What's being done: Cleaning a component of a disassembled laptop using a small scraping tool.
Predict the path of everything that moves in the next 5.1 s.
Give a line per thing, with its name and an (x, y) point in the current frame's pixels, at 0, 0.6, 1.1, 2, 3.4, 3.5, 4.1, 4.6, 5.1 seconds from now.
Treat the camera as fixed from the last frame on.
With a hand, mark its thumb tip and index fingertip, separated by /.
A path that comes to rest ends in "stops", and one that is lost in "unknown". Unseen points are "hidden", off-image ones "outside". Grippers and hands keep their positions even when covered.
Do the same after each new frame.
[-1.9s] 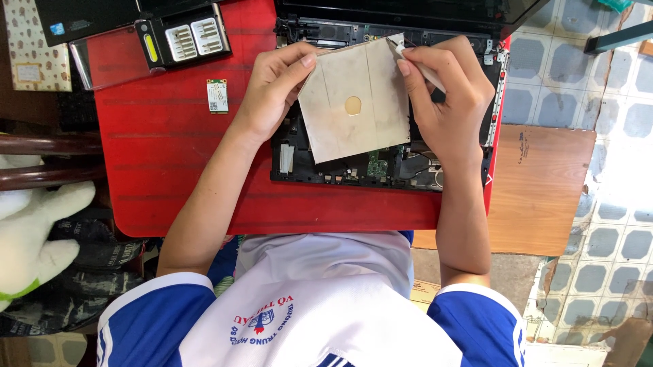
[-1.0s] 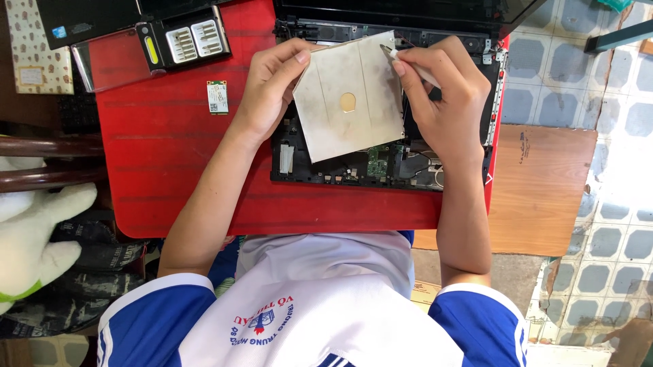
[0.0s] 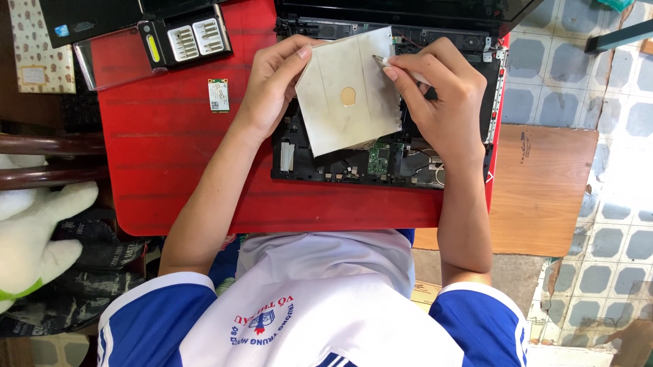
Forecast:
silver metal drive cover plate: (348, 93) (349, 90) (349, 86) (349, 91) (323, 36) (323, 36) (335, 44) (361, 60) (366, 65)
white precision screwdriver: (408, 74) (402, 83) (422, 60) (428, 54) (424, 68) (417, 84) (419, 81) (414, 92) (404, 75)
left hand: (309, 50)/(328, 52) (311, 49)/(328, 49) (310, 50)/(325, 51) (311, 51)/(332, 52) (289, 48)/(283, 13) (290, 50)/(282, 11) (299, 61)/(292, 11) (320, 74)/(321, 34) (328, 81)/(334, 42)
right hand: (389, 64)/(392, 64) (380, 77)/(386, 76) (412, 51)/(417, 46) (424, 47)/(421, 41) (414, 63)/(416, 55) (416, 76)/(414, 71) (413, 74)/(413, 62) (413, 84)/(410, 76) (395, 69)/(399, 63)

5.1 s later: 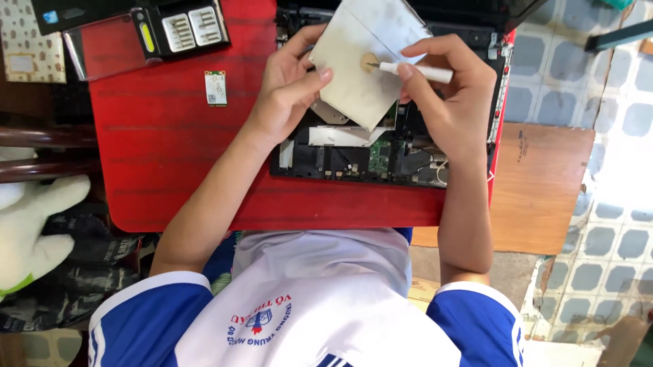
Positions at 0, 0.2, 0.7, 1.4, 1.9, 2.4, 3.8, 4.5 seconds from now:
white precision screwdriver: (410, 70) (406, 73) (407, 69) (397, 77) (396, 85) (399, 83) (395, 91) (399, 90)
right hand: (401, 64)/(406, 58) (401, 67)/(402, 60) (399, 59)/(407, 56) (387, 70)/(392, 61) (393, 79)/(396, 64) (392, 75)/(395, 59) (385, 81)/(382, 71) (390, 82)/(387, 67)

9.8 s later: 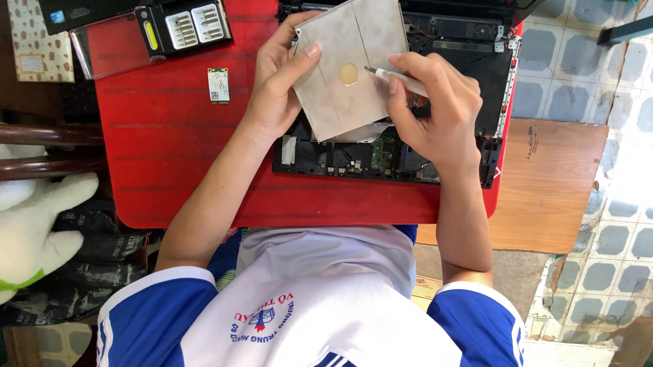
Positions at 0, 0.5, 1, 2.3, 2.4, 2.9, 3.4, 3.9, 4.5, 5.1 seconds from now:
silver metal drive cover plate: (350, 70) (357, 67) (364, 68) (377, 67) (383, 75) (385, 84) (383, 92) (377, 79) (366, 55) (372, 60)
white precision screwdriver: (402, 81) (410, 71) (415, 66) (427, 56) (430, 53) (436, 53) (431, 57) (429, 50) (407, 80) (399, 80)
left hand: (317, 48)/(323, 22) (319, 48)/(325, 25) (329, 56)/(334, 28) (329, 64)/(349, 30) (337, 68)/(353, 31) (349, 91)/(364, 51) (353, 98)/(367, 55) (350, 84)/(358, 49) (335, 63)/(338, 22) (341, 69)/(346, 30)
right hand: (396, 75)/(396, 63) (405, 66)/(405, 55) (408, 57)/(410, 51) (427, 50)/(424, 47) (433, 47)/(429, 46) (439, 46)/(434, 45) (434, 50)/(429, 49) (434, 48)/(427, 48) (406, 63)/(405, 62) (395, 65)/(395, 60)

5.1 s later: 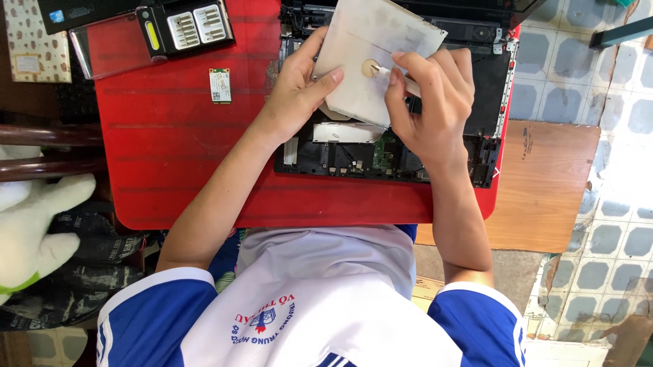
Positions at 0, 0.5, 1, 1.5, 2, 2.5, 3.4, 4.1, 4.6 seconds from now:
left hand: (345, 70)/(348, 32) (347, 72)/(351, 34) (348, 73)/(352, 34) (350, 76)/(355, 39) (348, 75)/(352, 35) (347, 74)/(351, 37) (342, 70)/(343, 28) (337, 65)/(338, 25) (335, 64)/(335, 23)
right hand: (399, 66)/(399, 62) (398, 67)/(396, 63) (398, 64)/(395, 62) (395, 65)/(392, 62) (393, 62)/(394, 59) (397, 62)/(397, 60) (399, 61)/(397, 61) (397, 64)/(393, 64) (391, 70)/(385, 69)

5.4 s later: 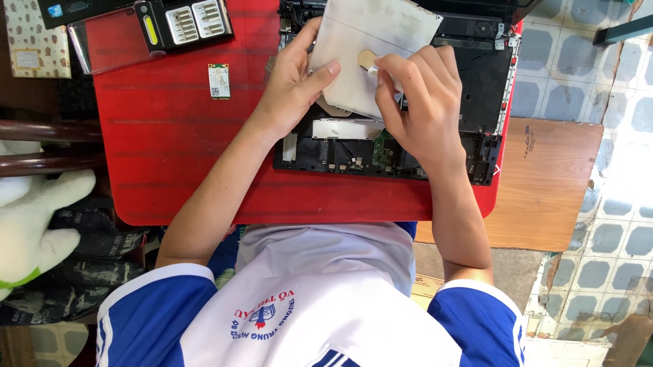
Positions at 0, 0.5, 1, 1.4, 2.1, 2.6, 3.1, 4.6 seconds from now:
white precision screwdriver: (389, 77) (390, 77) (394, 69) (396, 64) (405, 65) (392, 76) (392, 67) (395, 74)
right hand: (387, 69)/(378, 65) (387, 66)/(379, 66) (387, 63)/(387, 60) (392, 58)/(392, 54) (404, 55)/(399, 53) (388, 65)/(383, 65) (386, 60)/(388, 58) (394, 64)/(388, 61)

